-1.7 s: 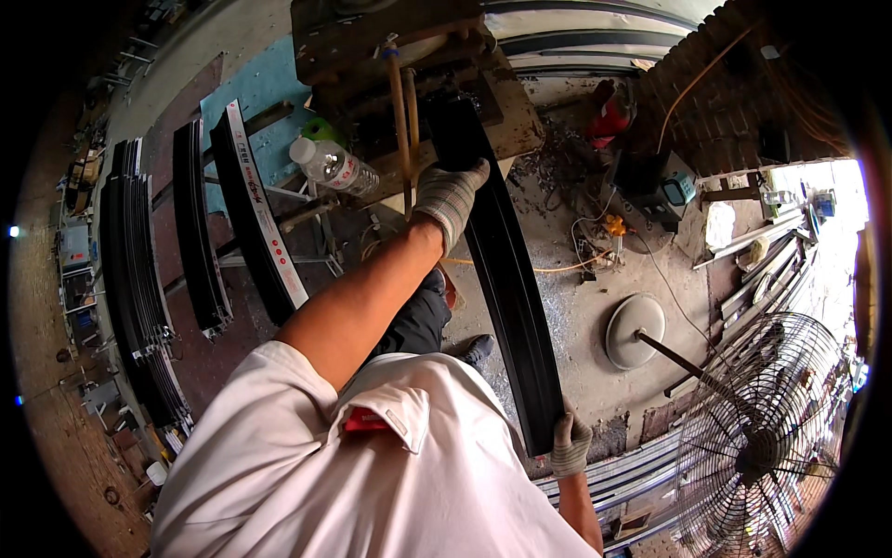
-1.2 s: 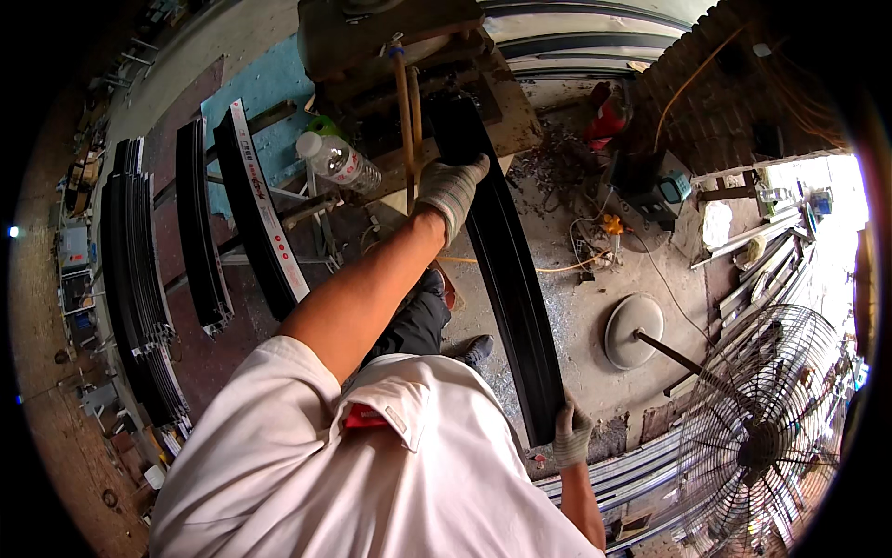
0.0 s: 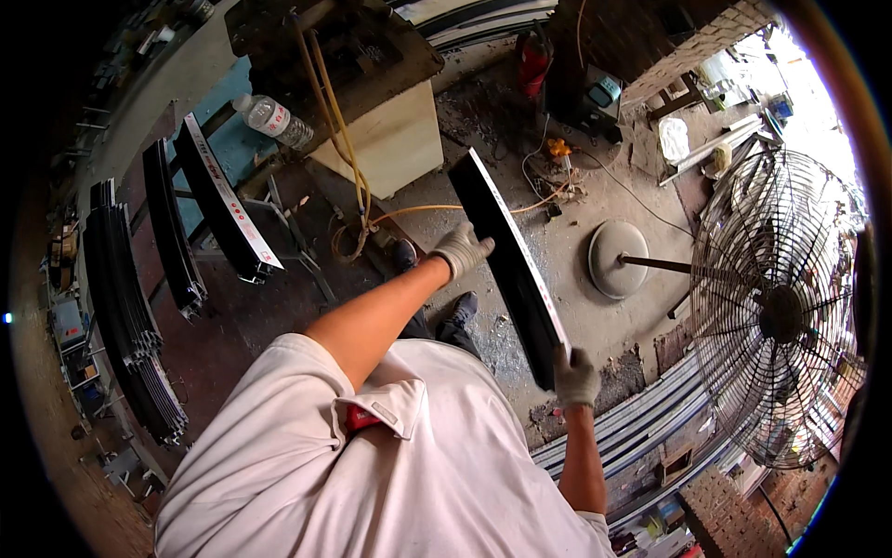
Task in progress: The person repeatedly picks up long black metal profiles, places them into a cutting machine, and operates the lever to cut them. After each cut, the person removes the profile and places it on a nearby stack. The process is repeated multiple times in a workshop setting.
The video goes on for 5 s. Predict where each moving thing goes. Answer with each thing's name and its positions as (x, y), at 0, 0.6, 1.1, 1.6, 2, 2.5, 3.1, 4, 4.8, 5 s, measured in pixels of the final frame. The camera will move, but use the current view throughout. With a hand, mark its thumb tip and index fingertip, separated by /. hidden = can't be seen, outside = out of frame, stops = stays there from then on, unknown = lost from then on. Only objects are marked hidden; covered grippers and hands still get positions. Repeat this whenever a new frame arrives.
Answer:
long black metal profile: (516, 265) (559, 290) (539, 279) (532, 235) (484, 188) (460, 171) (461, 161) (456, 147) (455, 157) (452, 156)
left hand: (491, 244)/(472, 229) (479, 300)/(468, 280) (537, 310)/(553, 266) (529, 213)/(536, 225) (478, 163)/(471, 153) (417, 98)/(415, 118) (412, 78)/(409, 100) (413, 80)/(402, 110) (412, 84)/(410, 98) (410, 88)/(411, 103)
right hand: (560, 347)/(567, 361) (581, 317)/(600, 332) (560, 316)/(583, 307) (494, 300)/(492, 259) (545, 289)/(560, 264) (536, 295)/(540, 279) (547, 283)/(553, 260) (549, 275)/(551, 261) (538, 271)/(541, 258) (522, 274)/(524, 262)

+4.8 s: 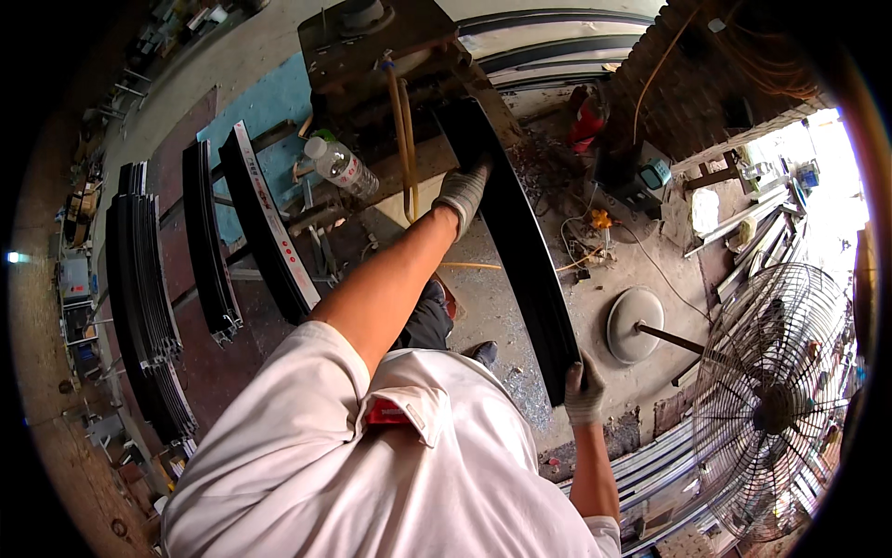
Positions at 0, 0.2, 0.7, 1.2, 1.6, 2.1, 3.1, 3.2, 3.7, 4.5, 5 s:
long black metal profile: (521, 246) (514, 238) (539, 290) (474, 285) (371, 262) (216, 255) (196, 243) (184, 244) hidden hidden hidden
long black metal profile: (263, 226) (263, 226) (263, 226) (263, 226) (263, 226) (263, 226) (271, 223) (273, 235) (378, 320) (526, 337) (510, 286)
left hand: (489, 156)/(479, 165) (485, 159)/(480, 169) (544, 270)/(533, 250) (475, 313)/(466, 284) (413, 313)/(405, 296) (209, 253)/(216, 251) (189, 244)/(176, 243) (212, 247)/(197, 242) (333, 269)/(345, 267) (500, 244)/(495, 250) (487, 191)/(478, 199)
right hand: (575, 364)/(578, 349) (556, 355)/(559, 343) (573, 394)/(573, 386) (561, 390)/(563, 377) (491, 364)/(493, 354) (344, 333)/(346, 306) (329, 278)/(335, 268) (335, 276)/(339, 277) (504, 386)/(507, 370) (578, 429)/(578, 409) (568, 396)/(567, 376)

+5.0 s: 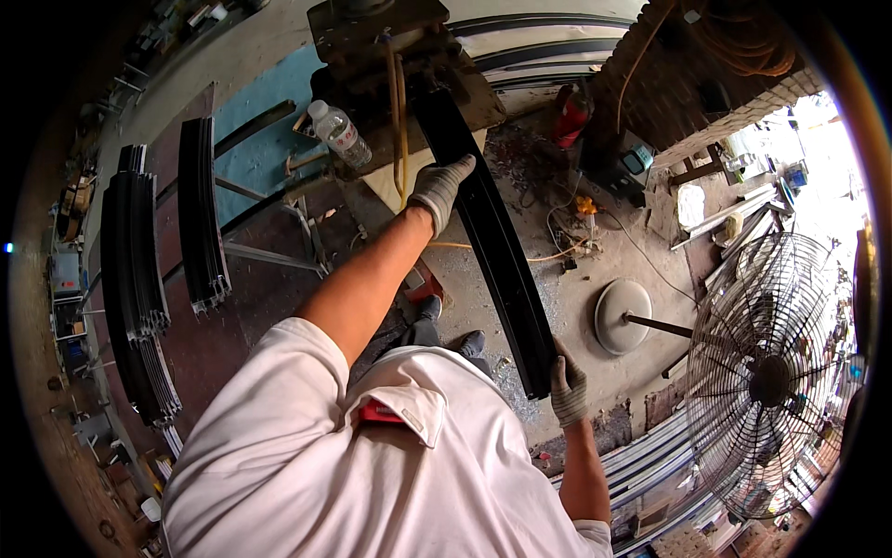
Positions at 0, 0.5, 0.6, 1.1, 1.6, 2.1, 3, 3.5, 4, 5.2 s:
long black metal profile: (495, 240) (492, 225) (492, 221) (493, 224) (490, 211) (484, 204) (481, 216) (492, 243) (559, 338) (531, 314)
left hand: (472, 156)/(464, 168) (470, 139)/(455, 154) (469, 139)/(453, 154) (469, 138)/(444, 155) (471, 140)/(452, 159) (470, 144)/(453, 159) (467, 151)/(450, 161) (482, 182)/(458, 190) (499, 312)/(491, 312) (546, 340)/(562, 307)
right hand: (557, 358)/(555, 341) (561, 345)/(554, 333) (562, 341)/(555, 328) (561, 335)/(555, 322) (559, 339)/(555, 330) (559, 341)/(554, 331) (539, 323)/(535, 313) (539, 351)/(535, 345) (570, 381)/(580, 398) (554, 357)/(574, 343)

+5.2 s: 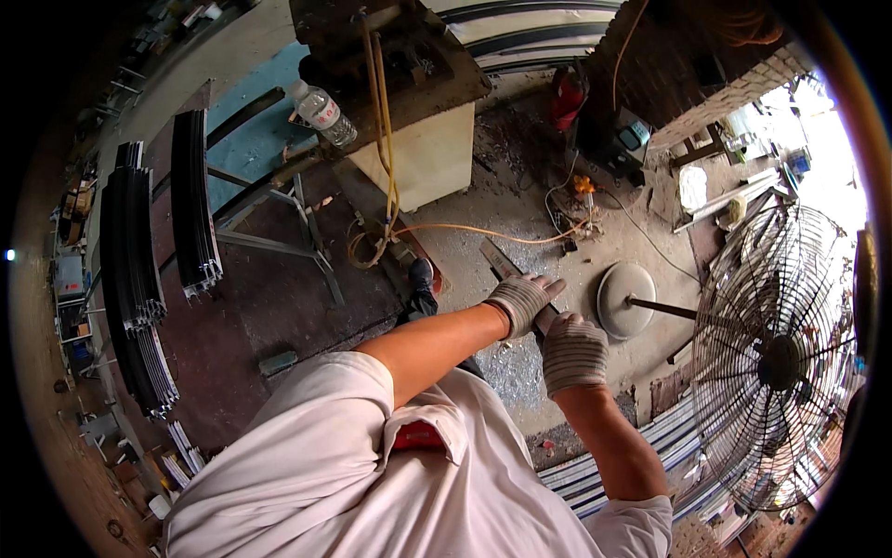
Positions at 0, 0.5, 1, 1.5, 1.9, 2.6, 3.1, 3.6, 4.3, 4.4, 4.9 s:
long black metal profile: (521, 286) (532, 231) (495, 205) (492, 191) (494, 183) (493, 173) (491, 176) (489, 180) (479, 185) (489, 195) (493, 262)
left hand: (541, 317)/(557, 283) (540, 253)/(538, 239) (477, 142)/(472, 155) (459, 112)/(459, 134) (459, 103)/(456, 125) (461, 97)/(458, 124) (459, 103)/(453, 128) (456, 106)/(451, 129) (465, 125)/(462, 139) (474, 140)/(471, 149) (477, 244)/(477, 229)
right hand: (548, 334)/(569, 319) (531, 308)/(550, 265) (543, 334)/(545, 325) (552, 318)/(555, 300) (565, 305)/(565, 289) (567, 301)/(569, 290) (567, 304)/(568, 295) (566, 299)/(564, 288) (530, 294)/(529, 293) (535, 306)/(533, 305) (578, 370)/(578, 361)

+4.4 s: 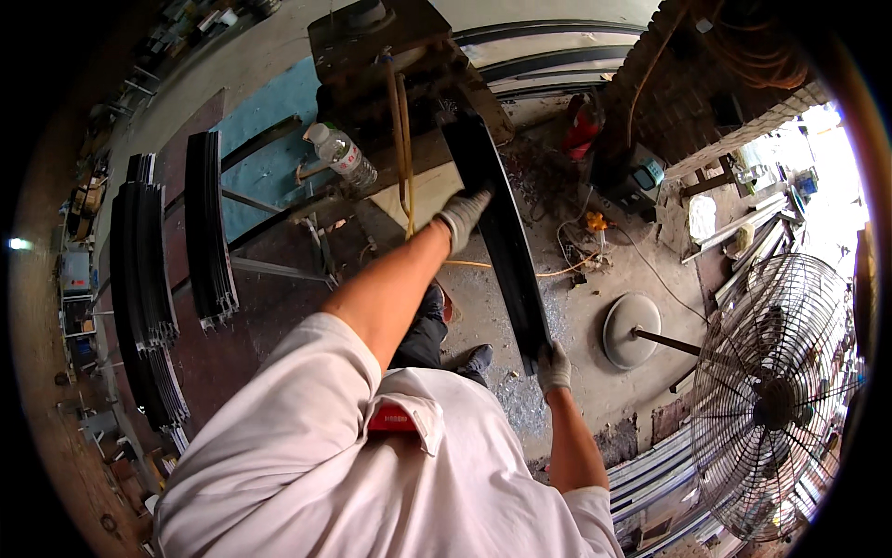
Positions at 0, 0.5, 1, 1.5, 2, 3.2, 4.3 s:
long black metal profile: (505, 240) (506, 311) (411, 288) (245, 248) (191, 232) (205, 230) (199, 264)
left hand: (492, 186)/(487, 192) (494, 302)/(494, 284) (443, 331)/(443, 313) (260, 277)/(261, 263) (195, 233)/(195, 235) (208, 230)/(202, 237) (199, 275)/(209, 268)
right hand: (544, 347)/(542, 346) (582, 410)/(582, 400) (523, 368)/(527, 355) (335, 328)/(338, 311) (465, 352)/(463, 362) (478, 367)/(478, 372) (464, 348)/(466, 355)

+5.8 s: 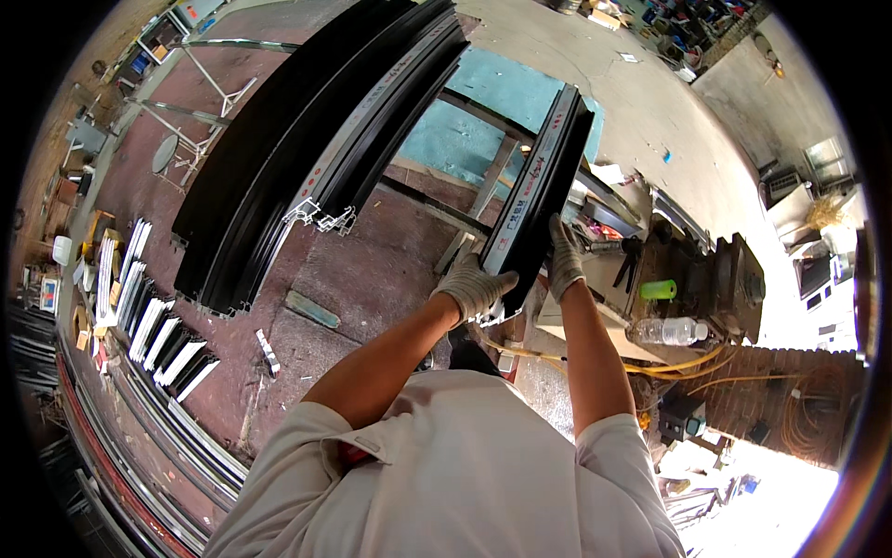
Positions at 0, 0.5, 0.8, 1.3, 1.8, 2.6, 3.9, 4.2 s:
bundle of black metal profiles: (535, 202) (517, 183) (492, 168) (460, 155) (448, 157) (446, 153) (446, 165) (446, 165)
left hand: (514, 279)/(485, 264) (486, 273)/(459, 252) (463, 250)/(441, 239) (421, 226)/(408, 223) (413, 225)/(401, 225) (405, 225)/(379, 221) (342, 437)/(350, 435) (342, 485)/(357, 483)
right hand: (556, 219)/(549, 220) (527, 190)/(522, 189) (502, 168)/(496, 171) (475, 151)/(483, 166) (460, 153)/(478, 165) (475, 146)/(477, 155) (442, 295)/(453, 309) (386, 320)/(396, 323)

